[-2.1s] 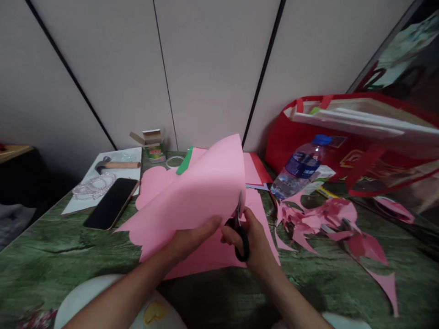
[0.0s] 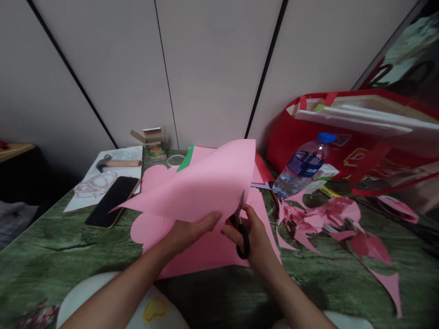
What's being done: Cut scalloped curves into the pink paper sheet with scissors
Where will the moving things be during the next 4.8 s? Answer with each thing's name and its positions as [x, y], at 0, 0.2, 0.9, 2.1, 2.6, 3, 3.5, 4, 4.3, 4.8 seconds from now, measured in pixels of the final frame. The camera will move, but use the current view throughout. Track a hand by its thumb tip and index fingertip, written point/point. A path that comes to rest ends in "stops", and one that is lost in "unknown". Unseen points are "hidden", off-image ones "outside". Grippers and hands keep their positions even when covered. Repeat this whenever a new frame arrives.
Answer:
left hand: [219, 214]/[212, 222] [218, 212]/[212, 222] [219, 211]/[210, 221] [217, 209]/[211, 223] [218, 213]/[211, 224] [218, 213]/[212, 223] [217, 211]/[210, 222] [215, 210]/[209, 218] [214, 208]/[208, 216] [212, 206]/[207, 208]

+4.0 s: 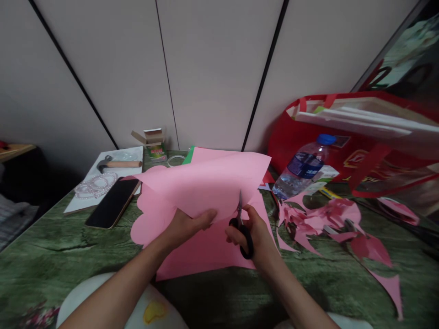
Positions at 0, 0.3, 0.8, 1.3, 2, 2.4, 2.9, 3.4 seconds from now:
left hand: [215, 211]/[210, 219] [214, 209]/[209, 217] [212, 207]/[208, 209] [216, 213]/[212, 215] [216, 214]/[212, 215] [213, 212]/[210, 213] [210, 209]/[207, 204] [208, 208]/[203, 202]

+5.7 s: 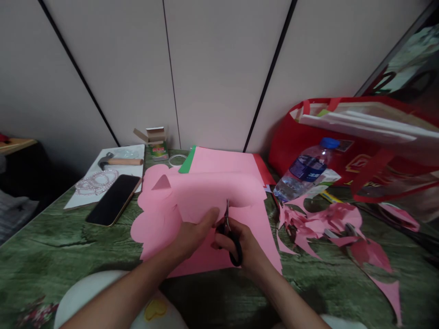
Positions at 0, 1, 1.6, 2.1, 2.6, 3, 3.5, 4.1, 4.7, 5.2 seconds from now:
black-handled scissors: [228, 230] [236, 228] stops
pink paper sheet with pointed corner: [214, 195] [225, 196] stops
left hand: [215, 211]/[216, 216] [219, 215]/[219, 215] [220, 216]/[218, 222] [220, 216]/[221, 225] [218, 214]/[219, 217] [218, 214]/[218, 221] [216, 214]/[213, 225] [219, 215]/[215, 218] [215, 218]/[210, 217] [214, 217]/[210, 221]
right hand: [215, 235]/[216, 230] [221, 234]/[221, 226] [218, 241]/[223, 229] [219, 234]/[226, 232] [219, 236]/[221, 231] stops

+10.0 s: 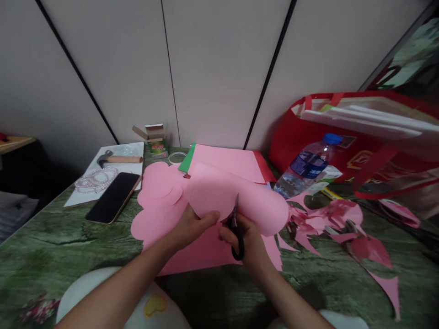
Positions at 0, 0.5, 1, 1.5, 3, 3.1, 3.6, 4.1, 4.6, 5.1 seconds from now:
left hand: [219, 213]/[217, 213] [217, 211]/[213, 212] [222, 209]/[219, 204] [221, 209]/[217, 200] stops

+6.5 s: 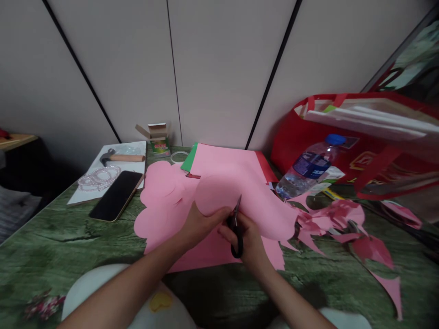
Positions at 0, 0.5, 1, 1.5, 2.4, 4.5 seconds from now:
pink paper sheet with pointed corner: [240, 196] [240, 196] [241, 197] [241, 196] [240, 196] [250, 189]
left hand: [230, 208]/[228, 207] [230, 209]/[229, 205] [230, 210]/[229, 208] [230, 209]/[227, 212] [228, 208]/[225, 211] [219, 210]/[210, 200]

